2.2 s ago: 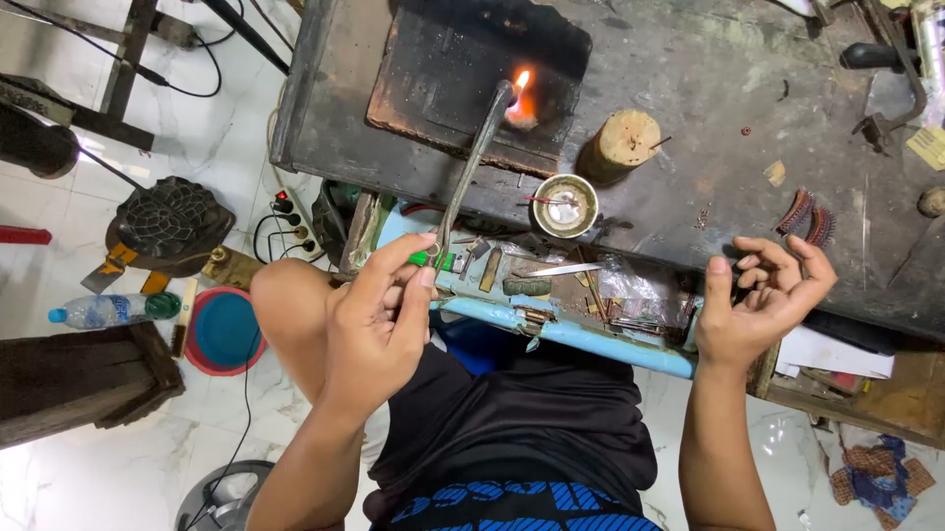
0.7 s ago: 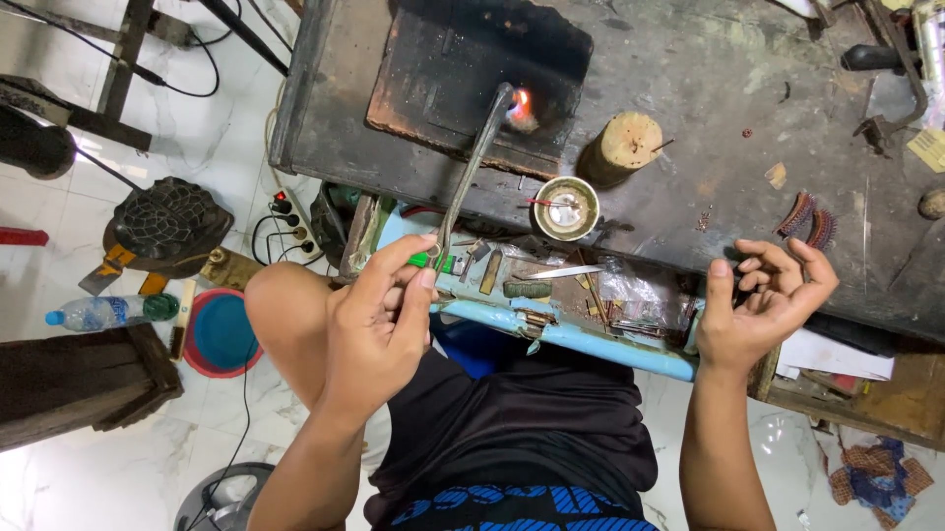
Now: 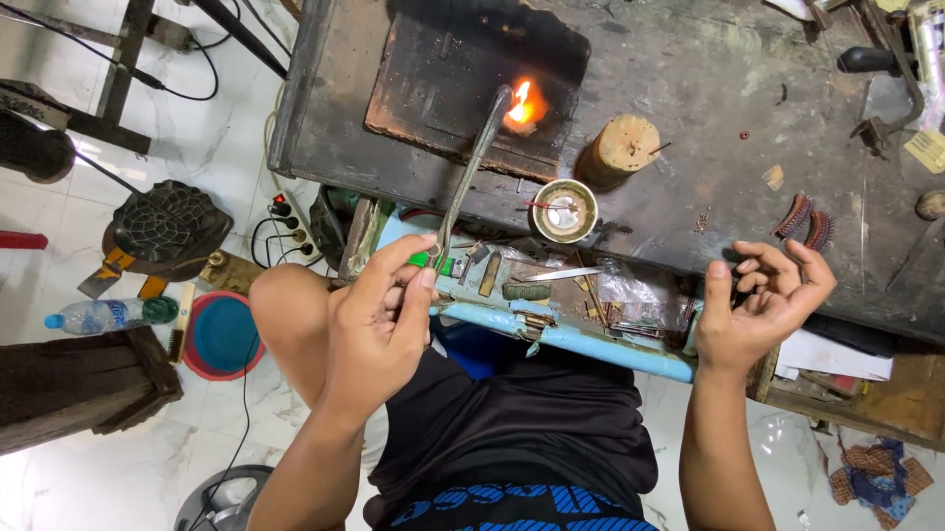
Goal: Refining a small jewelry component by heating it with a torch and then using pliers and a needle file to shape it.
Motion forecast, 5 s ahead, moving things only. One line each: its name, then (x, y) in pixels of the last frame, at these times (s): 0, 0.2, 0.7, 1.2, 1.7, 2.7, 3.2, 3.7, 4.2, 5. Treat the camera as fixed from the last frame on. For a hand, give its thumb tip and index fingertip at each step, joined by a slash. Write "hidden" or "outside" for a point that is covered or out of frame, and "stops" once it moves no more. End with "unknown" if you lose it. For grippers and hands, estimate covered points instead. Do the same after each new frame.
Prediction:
metal gas torch: (459, 193) (459, 195) (464, 186) (457, 187) (34, 137) hidden hidden hidden hidden hidden
steel tweezers: (564, 273) (564, 273) (564, 273) (564, 273) (564, 273) (556, 279) (562, 279) (512, 290) (471, 105) (485, 101)
small dark-handled pliers: hidden hidden hidden (730, 293) (716, 282) (613, 306) (607, 296) (613, 309) (619, 324) (608, 321)
left hand: (426, 277)/(430, 241) (426, 277)/(432, 242) (430, 268)/(436, 235) (423, 259)/(428, 230) (61, 171)/(11, 146) (286, 64)/(290, 68) (301, 102)/(307, 106) (523, 303)/(525, 278) (415, 93)/(459, 87) (479, 89)/(476, 89)
right hand: (726, 259)/(786, 253) (725, 260)/(786, 254) (729, 259)/(788, 251) (717, 258)/(772, 251) (695, 266)/(766, 256) (593, 303)/(585, 277) (588, 298)/(582, 270) (529, 302)/(529, 295) (585, 319)/(595, 315) (580, 315)/(592, 319)

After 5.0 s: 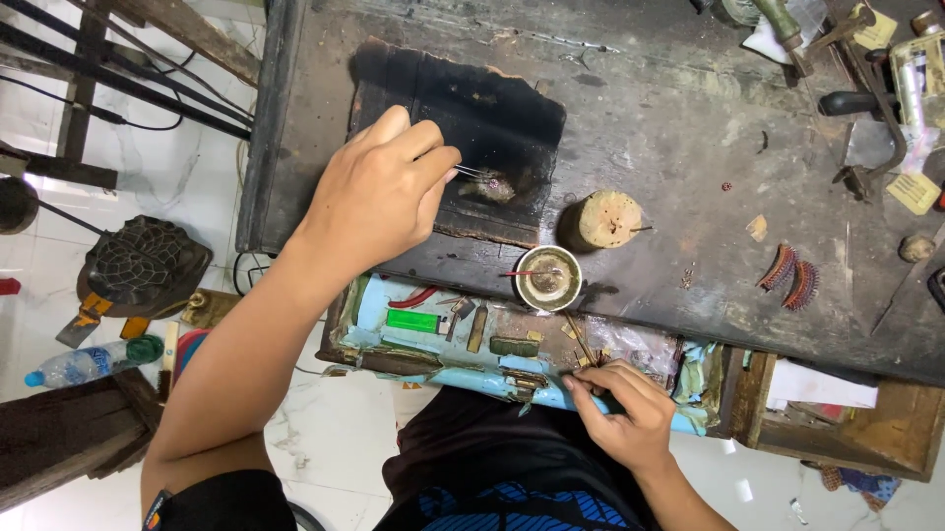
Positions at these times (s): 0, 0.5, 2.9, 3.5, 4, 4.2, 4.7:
steel tweezers: (455, 170) (463, 176) hidden hidden (599, 424) (465, 307) (402, 260)
small copper jewelry component: (492, 177) (516, 171) hidden hidden (622, 355) (629, 360) (615, 364)
small dark-handled pliers: (594, 386) (597, 396) (620, 450) (636, 460) stops
blue-lined wooden tool drawer: (521, 342) (521, 342) (520, 380) stops
left hand: (446, 164)/(443, 165) (458, 177)/(466, 180) unknown
right hand: (566, 377)/(577, 380) (564, 384)/(576, 385) (580, 459)/(581, 421) (647, 383)/(656, 350) (644, 385)/(652, 368) (649, 393)/(659, 372) (639, 390)/(646, 375)

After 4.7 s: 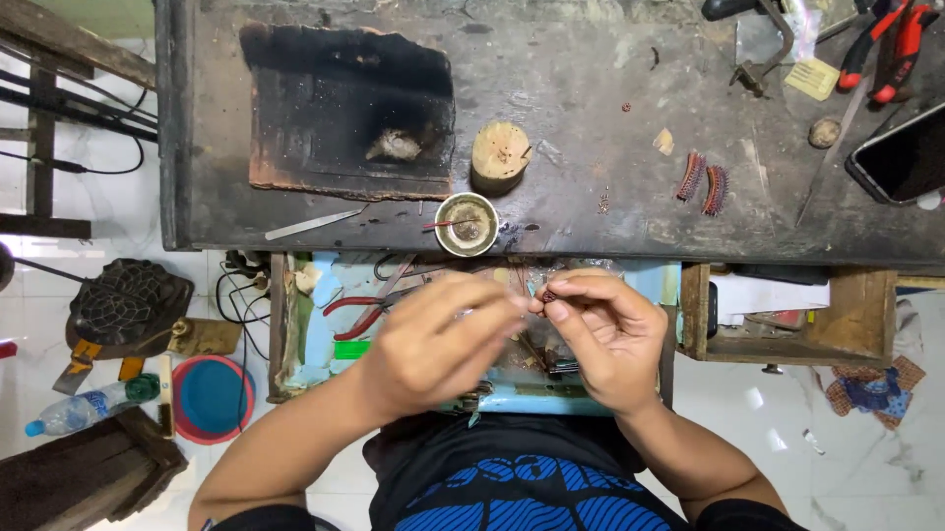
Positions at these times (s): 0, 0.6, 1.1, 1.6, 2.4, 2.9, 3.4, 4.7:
small copper jewelry component: (548, 295) (541, 311) (539, 319) (534, 310) stops
left hand: (510, 316)/(518, 306) (527, 315)/(544, 314) (525, 318)/(539, 318) (518, 306)/(530, 301) (518, 307)/(524, 305) (499, 305)/(539, 304) stops
right hand: (552, 305)/(557, 289) (542, 321)/(557, 291) (540, 328)/(552, 300) (543, 316)/(551, 292) (523, 320)/(524, 297) (518, 318)/(533, 302) (521, 318)/(534, 304) (528, 317)/(533, 311)

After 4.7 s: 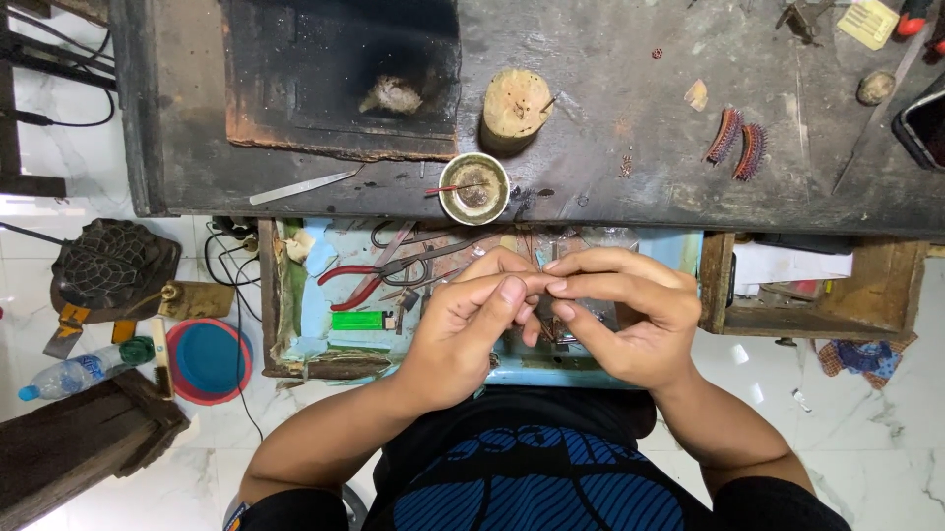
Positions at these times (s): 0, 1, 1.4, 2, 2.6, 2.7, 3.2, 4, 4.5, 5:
small copper jewelry component: (554, 292) (557, 291) (556, 294) (556, 297) (560, 302) stops
left hand: (516, 287)/(559, 277) (512, 288)/(556, 283) (512, 291)/(554, 285) (512, 295)/(555, 286) (528, 310)/(550, 290) (533, 311)/(540, 286) (540, 306)/(548, 307) (543, 294)/(544, 308) (546, 308)/(536, 321) (545, 305)/(533, 316)
right hand: (550, 295)/(556, 289) (544, 297)/(559, 281) (543, 295)/(556, 285) (542, 300)/(559, 289) (557, 313)/(568, 303) (561, 316)/(572, 305) (557, 314)/(560, 306) (571, 305)/(567, 276) (576, 315)/(588, 280) (581, 306)/(593, 265)

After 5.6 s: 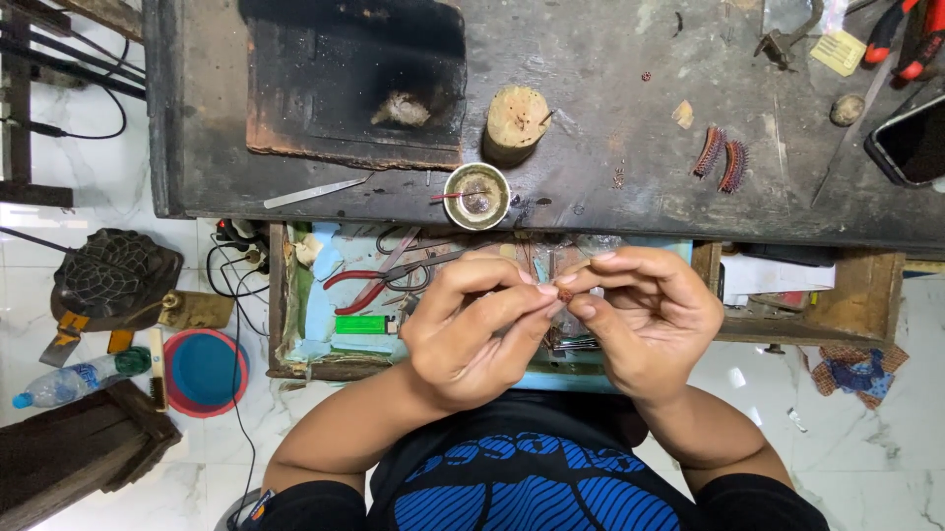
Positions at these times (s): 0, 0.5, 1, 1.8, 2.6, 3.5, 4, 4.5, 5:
small copper jewelry component: (564, 295) (565, 294) (564, 299) (568, 297) (564, 280) (562, 261) (555, 231) (546, 231) (541, 227)
left hand: (551, 294)/(549, 297) (553, 295)/(551, 291) (558, 299)/(548, 290) (557, 296)/(555, 291) (555, 277)/(556, 271) (551, 257)/(556, 249) (539, 226)/(548, 219) (534, 230)/(529, 227) (530, 231)/(524, 231)
right hand: (575, 299)/(602, 261) (575, 301)/(610, 266) (576, 308)/(609, 272) (566, 311)/(621, 281) (561, 297)/(618, 269) (563, 272)/(615, 249) (559, 234)/(577, 220) (547, 237)/(560, 232) (542, 237)/(560, 231)

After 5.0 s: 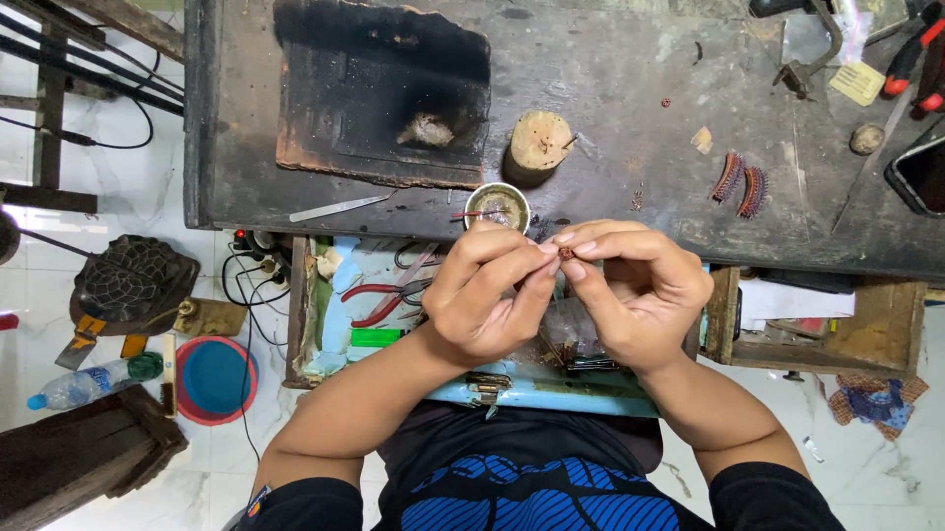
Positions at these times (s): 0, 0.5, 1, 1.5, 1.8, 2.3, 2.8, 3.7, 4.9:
small copper jewelry component: (565, 252) (565, 256) (563, 263) (565, 269) (567, 271) (566, 274) (582, 260) (601, 255) (626, 261)
left hand: (555, 256)/(549, 256) (550, 260)/(548, 256) (552, 261)/(552, 257) (551, 262)/(555, 259) (549, 271)/(553, 268) (552, 274)/(550, 266) (550, 290)/(547, 283) (597, 359)/(620, 349) (513, 263)/(501, 198)
right hand: (565, 261)/(583, 256) (569, 258)/(596, 245) (566, 265)/(604, 252) (562, 267)/(593, 264) (566, 271)/(582, 272) (567, 278)/(578, 272) (585, 262)/(596, 261) (603, 257)/(610, 253) (622, 266)/(658, 244)

